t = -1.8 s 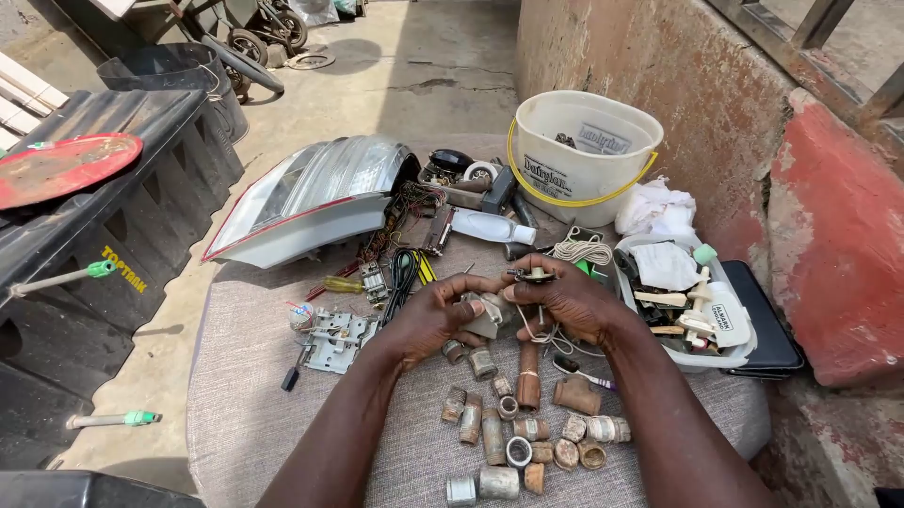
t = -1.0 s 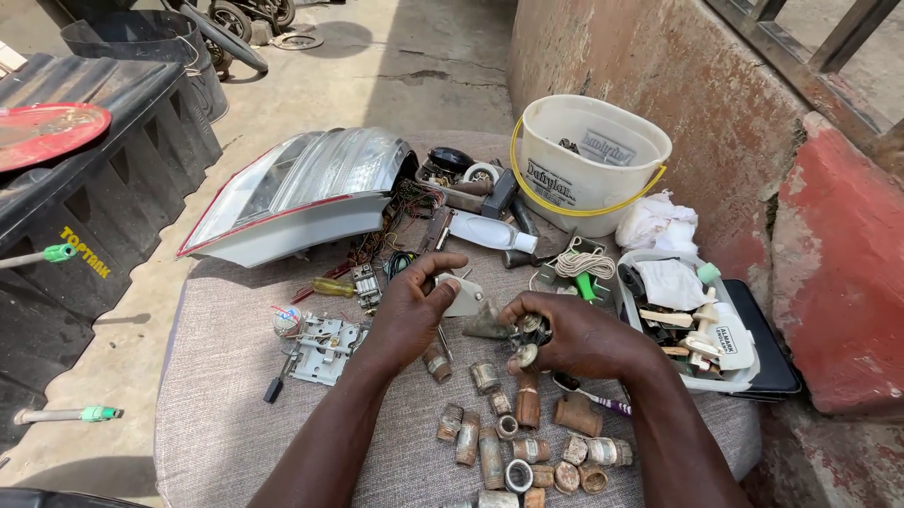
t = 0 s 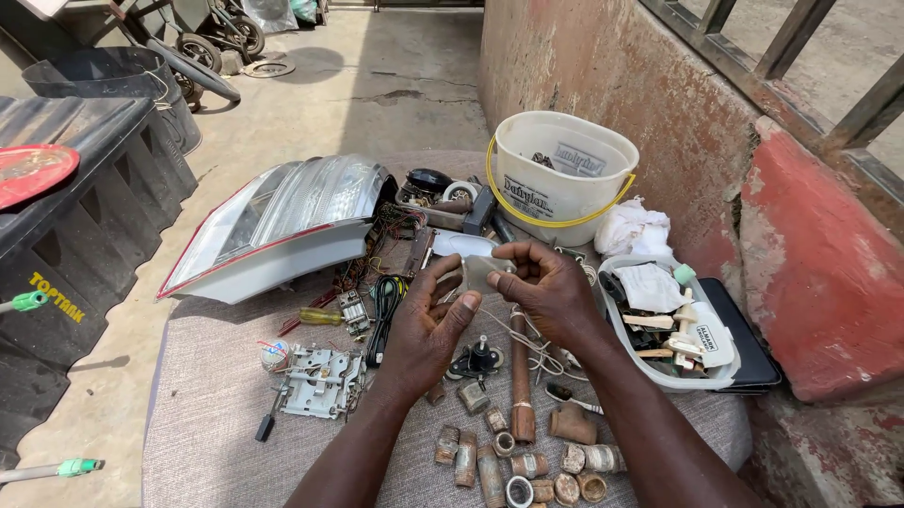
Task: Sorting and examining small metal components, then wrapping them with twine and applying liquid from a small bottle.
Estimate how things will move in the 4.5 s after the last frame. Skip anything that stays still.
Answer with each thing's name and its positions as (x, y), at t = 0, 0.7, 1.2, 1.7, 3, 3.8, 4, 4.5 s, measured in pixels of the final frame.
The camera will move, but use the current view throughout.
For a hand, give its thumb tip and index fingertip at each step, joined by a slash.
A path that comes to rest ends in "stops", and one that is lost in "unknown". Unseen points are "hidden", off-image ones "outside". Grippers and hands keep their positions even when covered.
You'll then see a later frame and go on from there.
conical metal plumb bob: (470, 317) (470, 317) hidden hidden (453, 314) (451, 323) (449, 322) (456, 321)
U-shaped metal bracket: (556, 283) (556, 283) (556, 283) (556, 283) (556, 283) (555, 266) (556, 266) (581, 146)
small flat grey metal plate: (483, 275) (609, 157) hidden hidden hidden hidden hidden hidden
small black and metal caster-like component: (476, 361) (487, 344) (466, 324) (468, 322) (588, 157) hidden hidden hidden
left hand: (472, 293)/(461, 256) (492, 346)/(509, 317) (461, 302)/(477, 272) (462, 304)/(482, 276) (473, 333)/(465, 287) (464, 337)/(470, 306) (464, 335)/(470, 305) (468, 333)/(475, 298)
right hand: (491, 277)/(495, 254) (595, 166)/(596, 145) (542, 347)/(541, 332) (542, 313)/(540, 315) (583, 164)/(594, 147) (573, 247)/(585, 240) (574, 251)/(576, 250) (625, 132)/(632, 129)

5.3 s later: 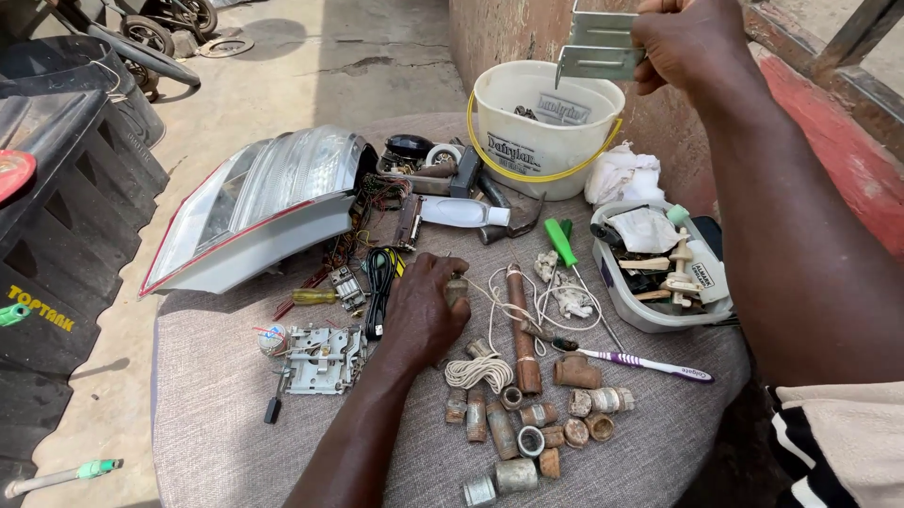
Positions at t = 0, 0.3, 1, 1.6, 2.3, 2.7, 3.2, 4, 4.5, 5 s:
bundle of white twine: (477, 373) (477, 373) (477, 373) (477, 373) (477, 373) (477, 373) (477, 373) (477, 334) (366, 318) (401, 373)
conical metal plumb bob: (453, 292) (456, 292) (452, 292) (456, 292) (456, 292) (456, 292) (460, 294) (463, 315) (467, 337) (467, 337)
U-shaped metal bracket: (600, 47) (584, 148) (592, 399) (677, 442) (642, 482) stops
left hand: (461, 303)/(465, 265) (462, 304)/(465, 267) (459, 304)/(462, 264) (463, 304)/(462, 265) (472, 305)/(467, 301) (462, 306)/(465, 264) (466, 305)/(474, 272) (480, 348)/(488, 334) (393, 335)/(375, 300) outside
right hand: (643, 38)/(636, 38) (628, 126)/(601, 110) (618, 360)/(586, 344) (700, 437)/(699, 415) (622, 366)/(617, 341) (529, 306)/(513, 290) (561, 315)/(542, 297) (520, 344)/(486, 323) (539, 279)/(527, 274) (817, 107)/(815, 80)

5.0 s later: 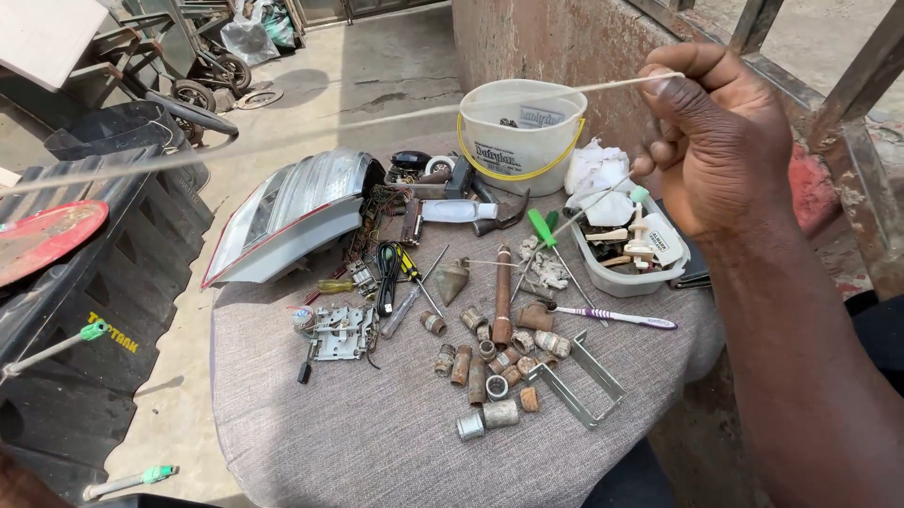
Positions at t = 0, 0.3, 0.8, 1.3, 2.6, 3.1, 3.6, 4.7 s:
bundle of white twine: (385, 291) (400, 313) (426, 350) (423, 337) (476, 382) (490, 375) (442, 355) (465, 329)
left hand: outside outside/(19, 271) (426, 366)/(433, 333) (423, 342)/(419, 333) (466, 392)/(468, 357) (475, 384)/(480, 368) (431, 364)/(435, 344) (446, 344)/(447, 328)
right hand: (652, 86)/(653, 69) (576, 184)/(565, 172) (433, 384)/(398, 335) (439, 378)/(436, 376) (483, 350)/(471, 354) (479, 336)/(478, 327) (460, 350)/(448, 336) (461, 368)/(481, 372)

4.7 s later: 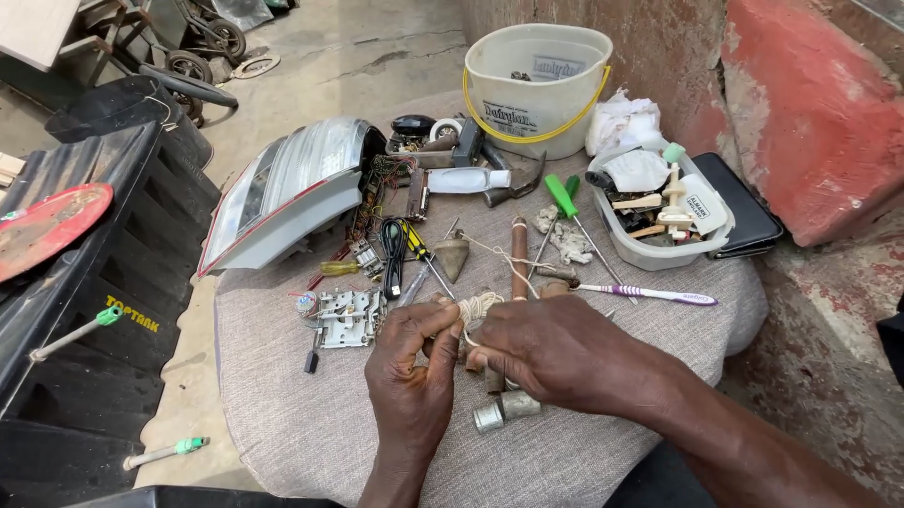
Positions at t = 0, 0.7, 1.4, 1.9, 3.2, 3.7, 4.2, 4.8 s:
bundle of white twine: (477, 309) (464, 348) (501, 365) (440, 310) (464, 306) (467, 266) (431, 174) (487, 83)
conical metal plumb bob: (452, 258) (452, 258) (452, 258) (452, 258) (452, 258) (458, 267) (463, 273) (446, 288)
left hand: (457, 327)/(457, 310) (447, 363)/(447, 345) (469, 363)/(473, 350) (422, 323)/(423, 312) (442, 314)/(444, 303) (456, 264)/(454, 250) (480, 272)/(485, 251) (459, 283)/(472, 277)
right hand: (475, 353)/(496, 355) (462, 330)/(464, 325) (469, 300)/(462, 292) (472, 353)/(469, 344) (472, 325)/(474, 325) (490, 266)/(464, 250) (465, 167)/(449, 145) (527, 98)/(509, 59)

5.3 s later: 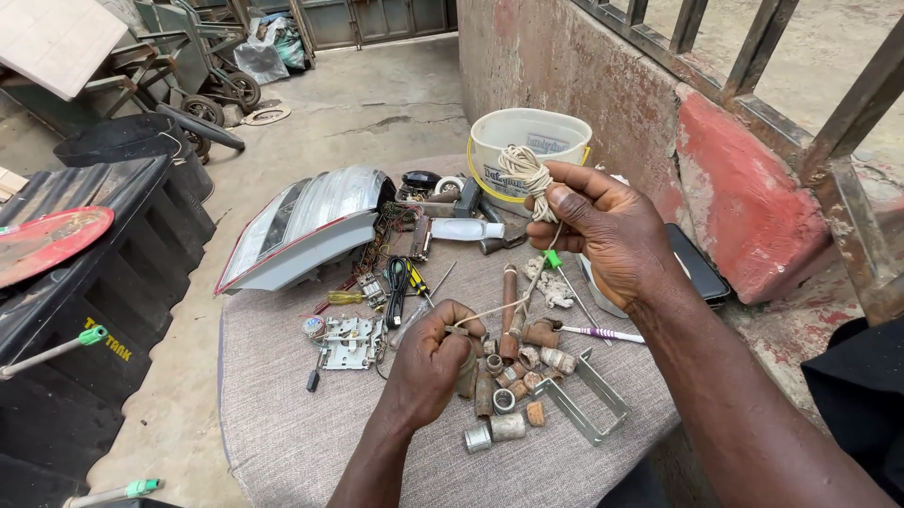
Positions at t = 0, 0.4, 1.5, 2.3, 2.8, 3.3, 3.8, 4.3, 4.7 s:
bundle of white twine: (528, 176) (551, 161) (512, 218) (568, 222) (654, 202) (604, 135) (454, 107) (463, 160) (525, 189)
conical metal plumb bob: (466, 370) (414, 380) (444, 394) (405, 381) (394, 389) (399, 405) (393, 406) (366, 406) (366, 406)
left hand: (463, 338)/(480, 339) (431, 318)/(435, 345) (433, 314)/(457, 328) (381, 309)/(396, 323) (382, 321)/(394, 336) (435, 412)/(413, 400) (420, 437)/(411, 378) (457, 361)/(477, 303) (469, 333)/(487, 298)
right hand: (556, 193)/(544, 167) (569, 180)/(567, 152) (532, 242)/(528, 208) (588, 249)/(592, 219) (657, 234)/(672, 208) (622, 173)/(635, 134) (480, 140)/(484, 82) (508, 191)/(491, 141) (568, 205)/(548, 166)

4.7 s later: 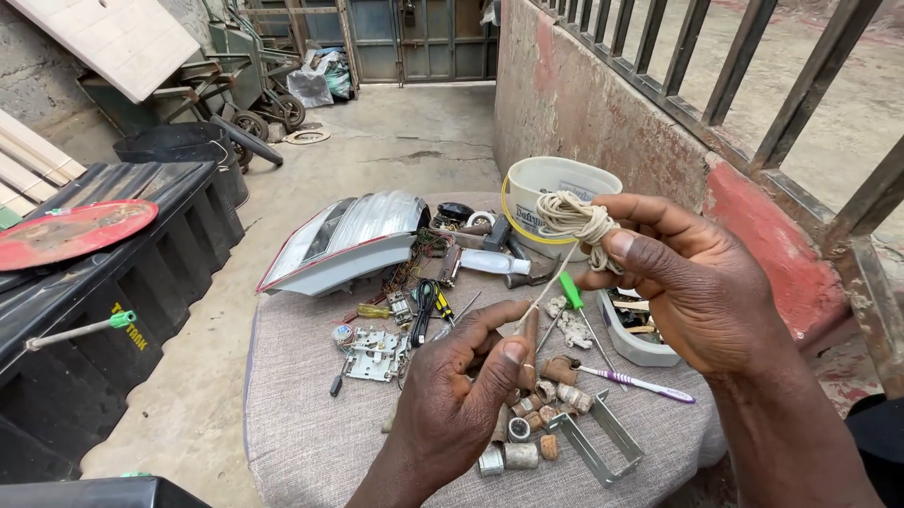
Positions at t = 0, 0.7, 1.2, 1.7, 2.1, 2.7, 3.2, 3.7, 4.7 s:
bundle of white twine: (579, 223) (525, 406) (539, 337) (524, 411) (525, 359) (511, 398) (488, 405) (484, 397) (432, 390)
conical metal plumb bob: (391, 421) (391, 421) (391, 421) (391, 421) (391, 421) (391, 421) hidden hidden (431, 410)
left hand: (522, 341)/(536, 315) (519, 349)/(525, 355) (541, 390)/(541, 387) (523, 384)/(524, 378) (522, 392)/(523, 389) (498, 388)/(512, 381) (486, 398)/(488, 392) (476, 382)/(473, 381) (417, 382)/(439, 361)
right hand: (618, 240)/(600, 206) (544, 405)/(528, 387) (572, 357)/(580, 329) (543, 424)/(549, 402) (553, 375)/(551, 345) (541, 403)/(527, 380) (500, 407)/(491, 396) (504, 393)/(493, 386) (448, 379)/(444, 378)

